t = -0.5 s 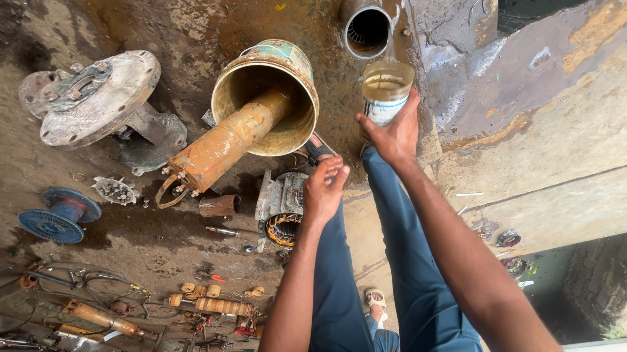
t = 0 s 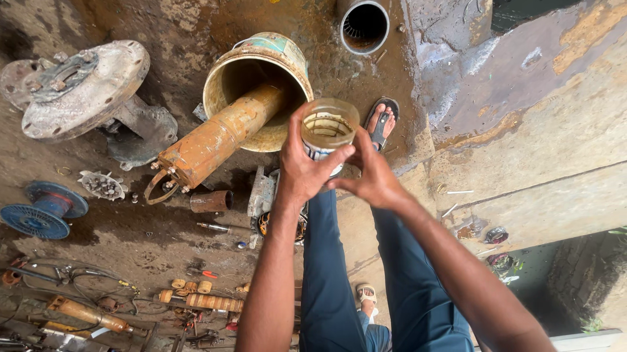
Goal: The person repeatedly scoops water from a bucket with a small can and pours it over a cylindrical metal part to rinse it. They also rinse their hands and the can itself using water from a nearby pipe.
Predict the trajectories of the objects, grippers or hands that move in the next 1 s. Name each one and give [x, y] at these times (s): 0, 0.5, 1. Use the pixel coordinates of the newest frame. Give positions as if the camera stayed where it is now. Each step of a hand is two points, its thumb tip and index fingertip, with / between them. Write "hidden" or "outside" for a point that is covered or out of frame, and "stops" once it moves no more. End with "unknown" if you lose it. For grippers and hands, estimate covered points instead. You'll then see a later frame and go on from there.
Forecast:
small plastic can with white and blue label: [328, 135] [331, 115] [274, 101]
left hand: [353, 152]/[312, 103] [375, 134]/[355, 63] [310, 119]/[261, 60]
right hand: [331, 180]/[350, 122] [362, 60]/[352, 49] [361, 23]/[365, 49]

